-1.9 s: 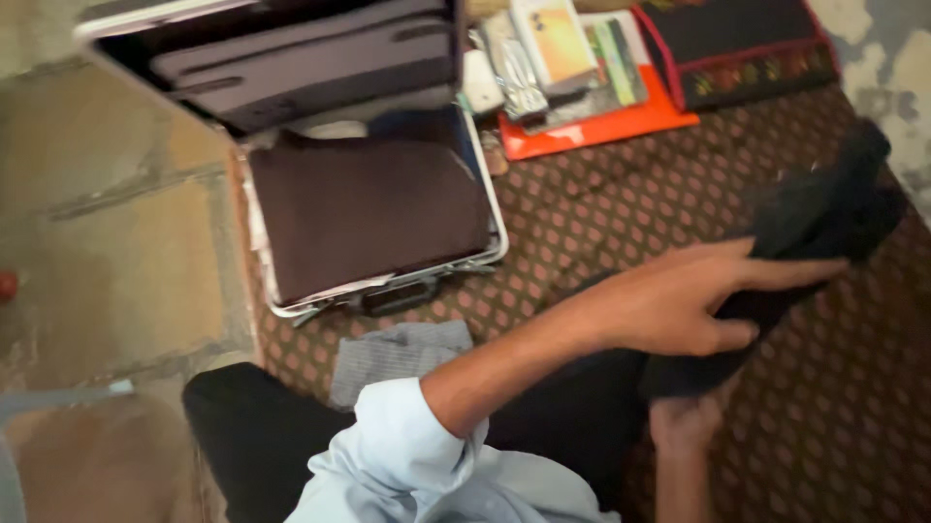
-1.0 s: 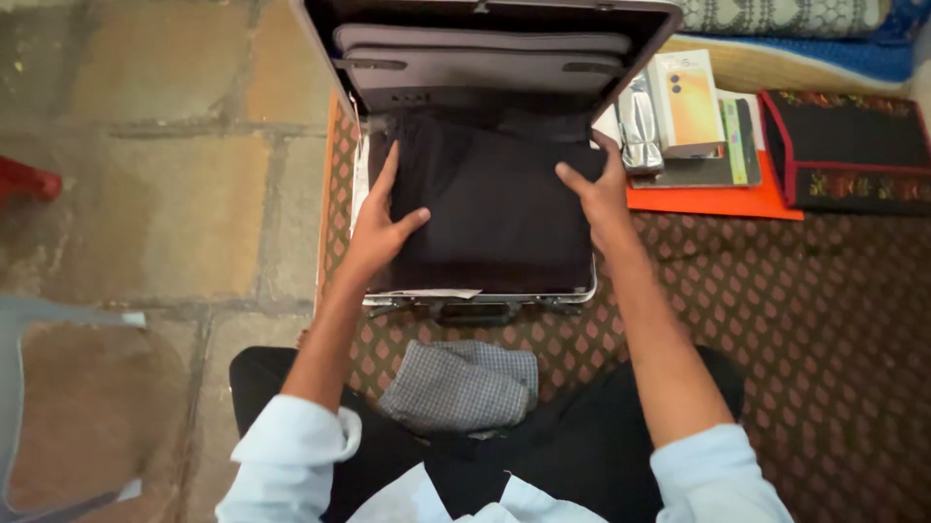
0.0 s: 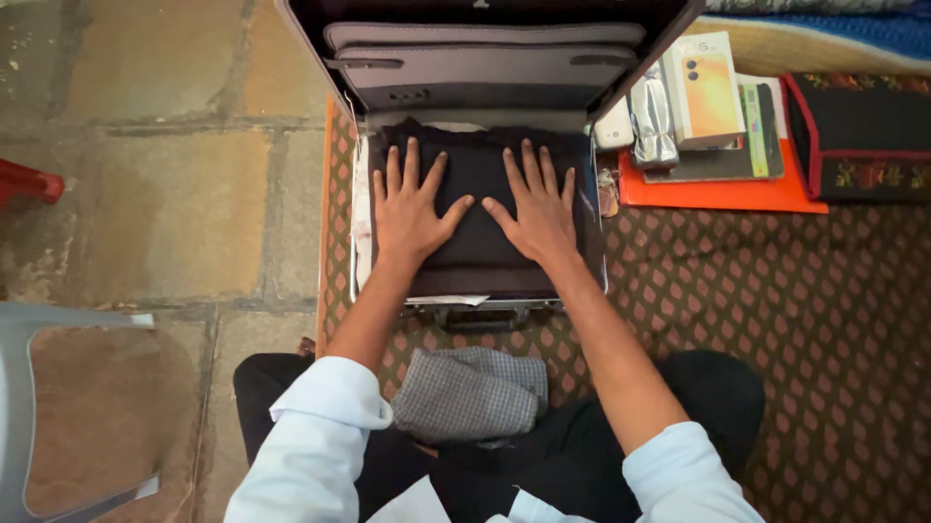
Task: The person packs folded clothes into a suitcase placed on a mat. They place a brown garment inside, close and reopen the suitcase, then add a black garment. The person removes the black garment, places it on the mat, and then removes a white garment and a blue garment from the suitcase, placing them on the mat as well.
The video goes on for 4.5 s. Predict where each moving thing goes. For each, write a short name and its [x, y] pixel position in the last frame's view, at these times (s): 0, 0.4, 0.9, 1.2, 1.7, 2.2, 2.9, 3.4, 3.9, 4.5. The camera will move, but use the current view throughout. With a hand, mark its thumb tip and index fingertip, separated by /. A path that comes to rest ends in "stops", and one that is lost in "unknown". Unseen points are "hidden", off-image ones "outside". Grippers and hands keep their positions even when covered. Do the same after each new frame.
left hand: [471, 199]/[441, 152] [469, 198]/[439, 154] [437, 268]/[428, 211] [399, 311]/[415, 263] [423, 303]/[432, 244] [418, 294]/[432, 239] [376, 296]/[413, 254] [382, 293]/[413, 253] [382, 300]/[409, 259] [396, 290]/[412, 257]
right hand: [485, 202]/[509, 148] [483, 202]/[506, 152] [512, 251]/[528, 189] [578, 297]/[557, 244] [560, 288]/[558, 236] [481, 293]/[458, 247] [476, 302]/[471, 230] [485, 286]/[470, 223] [488, 294]/[473, 230] [563, 278]/[578, 209]

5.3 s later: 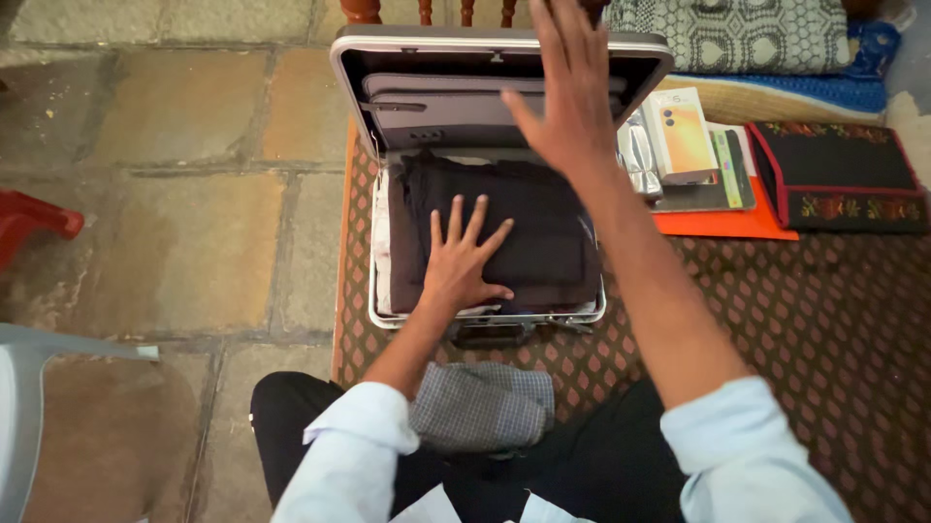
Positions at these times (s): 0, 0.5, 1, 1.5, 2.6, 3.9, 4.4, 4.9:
folded black garment: [498, 221] [508, 247] hidden hidden hidden hidden hidden hidden
gray-brown hard suitcase: [490, 189] [506, 225] [494, 234] [491, 232] [486, 226] [488, 234] stops
left hand: [508, 299]/[510, 220] [513, 295]/[515, 220] [444, 277]/[429, 243] [410, 308]/[374, 264] [383, 284]/[367, 268] [396, 282]/[370, 267] [428, 242]/[385, 212] [422, 328]/[431, 260]
right hand: [507, 96]/[540, 13] [490, 202]/[522, 142] [476, 306]/[500, 267] [482, 312]/[501, 276] [484, 318]/[500, 286] [430, 277]/[444, 223] [436, 273]/[447, 226] [443, 266]/[449, 225]

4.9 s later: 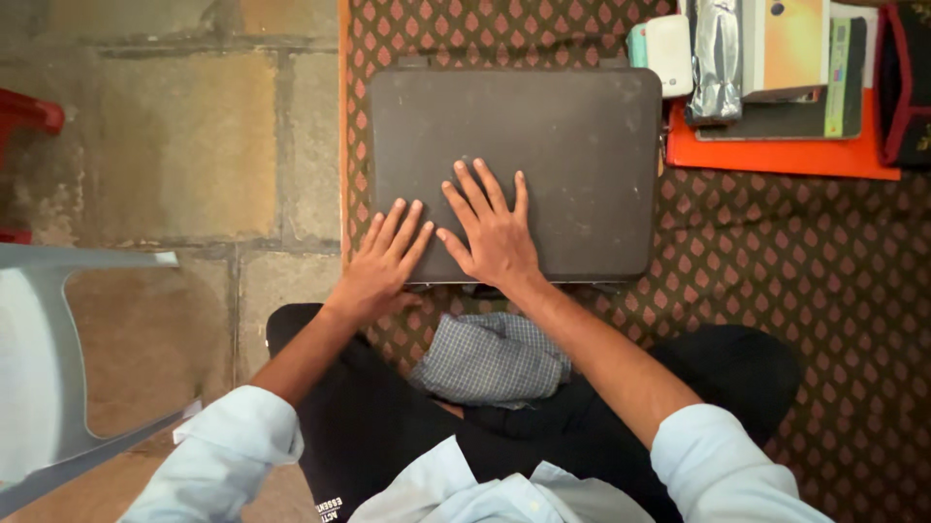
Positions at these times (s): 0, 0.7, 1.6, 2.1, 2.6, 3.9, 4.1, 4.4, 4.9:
gray-brown hard suitcase: [511, 176] [506, 179] [474, 185] [482, 189] [490, 193] [480, 125] [483, 123] [480, 122] [478, 131]
left hand: [419, 302]/[428, 225] [518, 194]/[512, 159] [537, 222]/[524, 173] [489, 238]/[480, 210] [365, 277]/[353, 254] [287, 88]/[280, 93] [287, 84]/[271, 99] [287, 83]/[278, 96] [359, 113]/[288, 54]
right hand: [441, 235]/[449, 185] [528, 198]/[533, 161] [588, 283]/[587, 228] [582, 285]/[636, 233] [602, 291]/[624, 239] [693, 88]/[709, 79] [692, 83]/[715, 99] [690, 82]/[711, 106] [571, 138]/[651, 44]

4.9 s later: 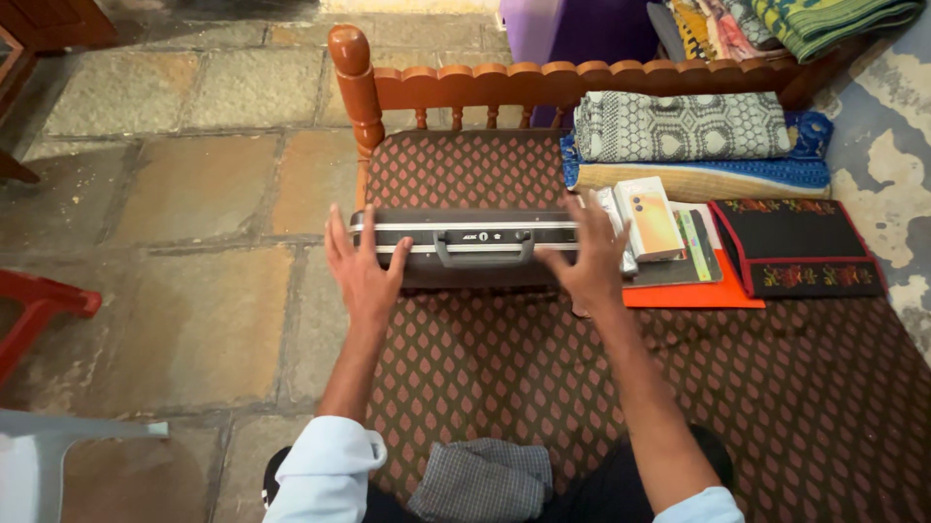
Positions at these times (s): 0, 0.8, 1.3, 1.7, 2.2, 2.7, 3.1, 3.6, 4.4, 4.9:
gray-brown hard suitcase: [480, 248] [485, 257] [490, 266] [486, 258] [488, 229] [496, 196] [475, 218] [478, 243] [471, 291] [467, 306]
left hand: [405, 240]/[367, 207] [414, 248]/[405, 215] [492, 259]/[485, 228] [481, 237]/[472, 231] [485, 143]/[479, 137] [484, 107]/[474, 96] [474, 165]/[464, 156] [462, 239]/[458, 226] [467, 377]/[466, 362] [455, 397]/[464, 386]
right hand: [537, 252]/[572, 201] [457, 259]/[490, 239] [489, 242]/[500, 227] [483, 240]/[508, 225] [504, 113]/[535, 138] [519, 73]/[545, 88] [501, 130]/[520, 151] [494, 206]/[507, 220] [460, 383]/[485, 367] [477, 398]/[475, 384]

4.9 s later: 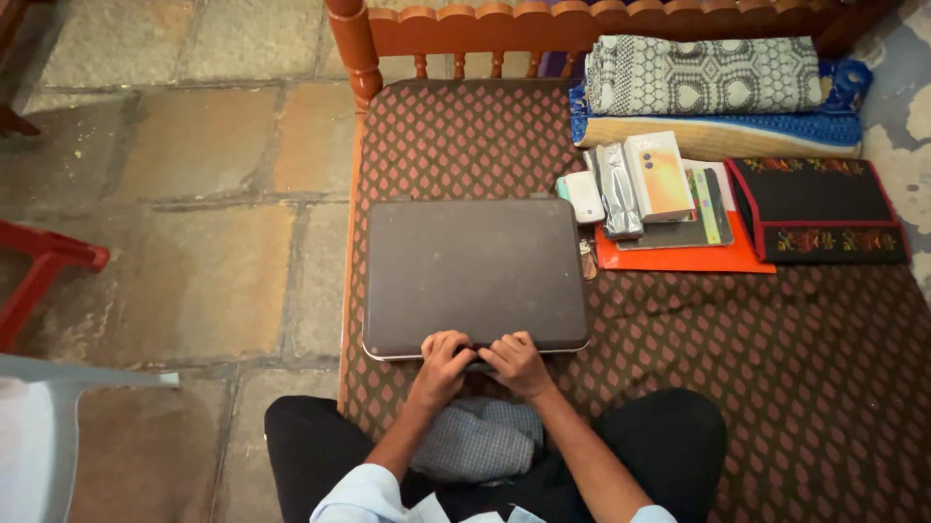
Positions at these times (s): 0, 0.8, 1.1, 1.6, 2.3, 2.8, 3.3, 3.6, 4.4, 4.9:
left hand: [465, 363]/[472, 353] [457, 396]/[467, 376] [456, 381]/[453, 370] [387, 357]/[386, 358] [387, 357]/[375, 357] [387, 360]/[372, 358] [387, 361]/[371, 355] [383, 363]/[362, 352] [404, 353]/[380, 341] [376, 346]/[380, 364]
right hand: [485, 364]/[483, 351] [491, 388]/[483, 368] [517, 370]/[520, 357] [579, 347]/[581, 347] [585, 350]/[600, 348] [586, 348]/[599, 352] [585, 347]/[607, 342] [493, 353]/[503, 318] [397, 316]/[414, 262] [398, 316]/[415, 263]

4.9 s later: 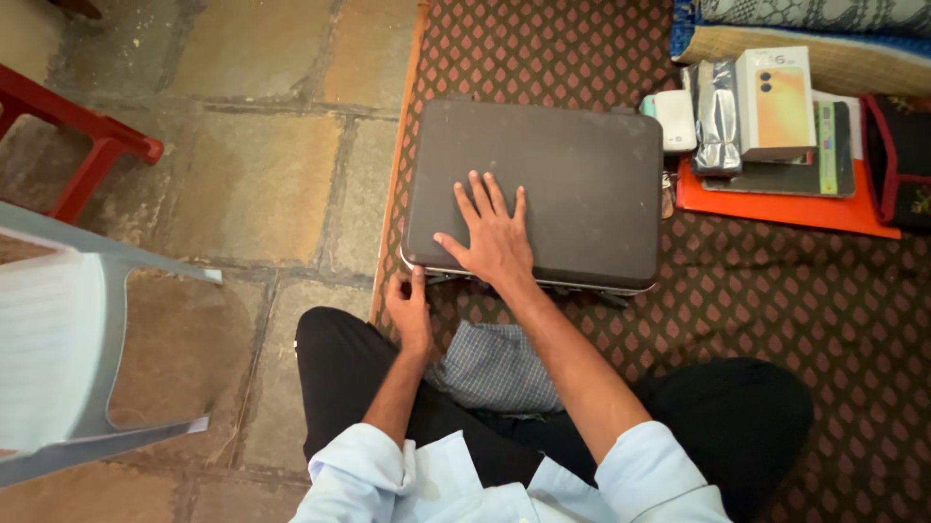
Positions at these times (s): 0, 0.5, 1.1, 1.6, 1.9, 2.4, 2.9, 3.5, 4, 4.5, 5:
gray-brown hard suitcase: [534, 196] [535, 196] [531, 206] [532, 203] [530, 193] [537, 153] [546, 150] [549, 161] [543, 162] [537, 149] [537, 149]
left hand: [416, 267]/[419, 286] [408, 275]/[407, 269] [449, 289]/[402, 266] [447, 293]/[404, 266] [450, 290]/[403, 264] [448, 284]/[407, 256] [451, 282]/[413, 253] [451, 280]/[416, 253] [449, 281]/[418, 252] [473, 285]/[470, 263] [449, 224]/[449, 219]
right hand: [439, 237]/[462, 181] [452, 252]/[467, 204] [548, 291]/[554, 259] [561, 241]/[580, 215] [582, 140]/[600, 110] [602, 18]/outside [608, 0]/outside [594, 57]/outside [599, 83]/outside [601, 239]/[621, 198] [614, 252]/[622, 236]

